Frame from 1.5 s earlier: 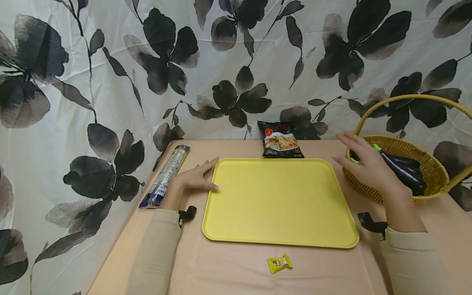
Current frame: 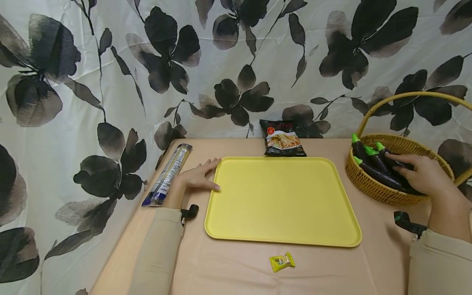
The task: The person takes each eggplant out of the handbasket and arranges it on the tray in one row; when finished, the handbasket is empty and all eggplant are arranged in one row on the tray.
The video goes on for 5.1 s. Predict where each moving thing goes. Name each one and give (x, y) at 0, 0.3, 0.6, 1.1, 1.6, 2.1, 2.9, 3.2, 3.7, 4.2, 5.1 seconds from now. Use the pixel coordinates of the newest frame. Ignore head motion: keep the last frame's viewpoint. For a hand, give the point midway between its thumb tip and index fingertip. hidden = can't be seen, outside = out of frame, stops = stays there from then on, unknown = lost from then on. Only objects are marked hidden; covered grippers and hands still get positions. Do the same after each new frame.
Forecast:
dark purple eggplant: (403, 169) (402, 169) (402, 169) (401, 153) (370, 146) (334, 150) (278, 162) (266, 165) (250, 172) (239, 181) (230, 182)
right hand: (395, 161) (394, 160) (394, 161) (393, 145) (367, 142) (330, 142) (272, 159) (260, 164) (245, 171) (232, 180) (223, 182)

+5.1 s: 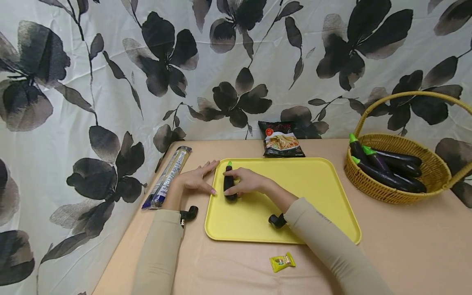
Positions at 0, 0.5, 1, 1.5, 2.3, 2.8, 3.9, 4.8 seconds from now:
right hand: (222, 184) (224, 182) (223, 183) (220, 183) (241, 170) (275, 162) (341, 151) (370, 167)

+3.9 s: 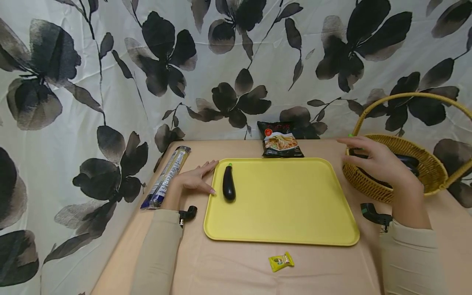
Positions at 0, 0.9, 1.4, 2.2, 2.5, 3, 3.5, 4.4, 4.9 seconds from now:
dark purple eggplant: hidden (380, 178) (380, 178) (380, 179) (379, 179) (376, 168) (364, 150) (321, 149) (297, 157)
right hand: (339, 149) (368, 166) (371, 169) (372, 172) (371, 171) (369, 160) (361, 142) (321, 142) (295, 152)

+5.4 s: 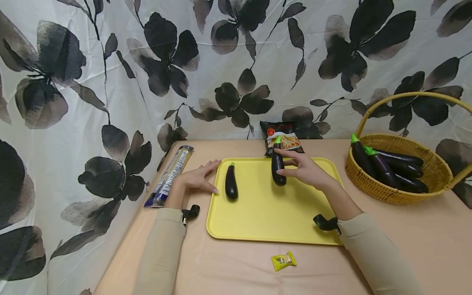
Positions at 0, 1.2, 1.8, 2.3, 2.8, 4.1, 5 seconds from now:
dark purple eggplant: (278, 165) (250, 176) (244, 184) stops
right hand: (275, 161) (246, 172) (239, 178) (238, 179) (236, 179) (280, 164) (334, 142)

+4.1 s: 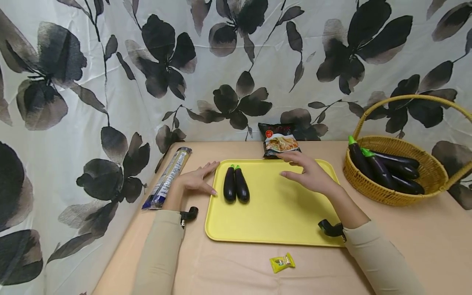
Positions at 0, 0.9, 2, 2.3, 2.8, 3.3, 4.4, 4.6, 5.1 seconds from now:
dark purple eggplant: (381, 171) (381, 171) (381, 171) (380, 173) (380, 172) (377, 172) (374, 166) (374, 163) (368, 150)
right hand: (278, 166) (332, 144) (373, 156) (376, 163) (378, 166) (377, 172) (378, 159) (377, 156) (373, 146)

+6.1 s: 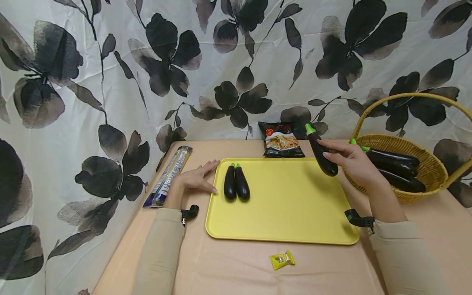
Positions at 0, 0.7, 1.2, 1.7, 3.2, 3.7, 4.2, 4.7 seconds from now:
dark purple eggplant: (322, 153) (297, 162) (282, 168) (267, 176) (253, 183) stops
right hand: (321, 146) (293, 157) (278, 164) (261, 174) (247, 180) (257, 171) (282, 161) (309, 149)

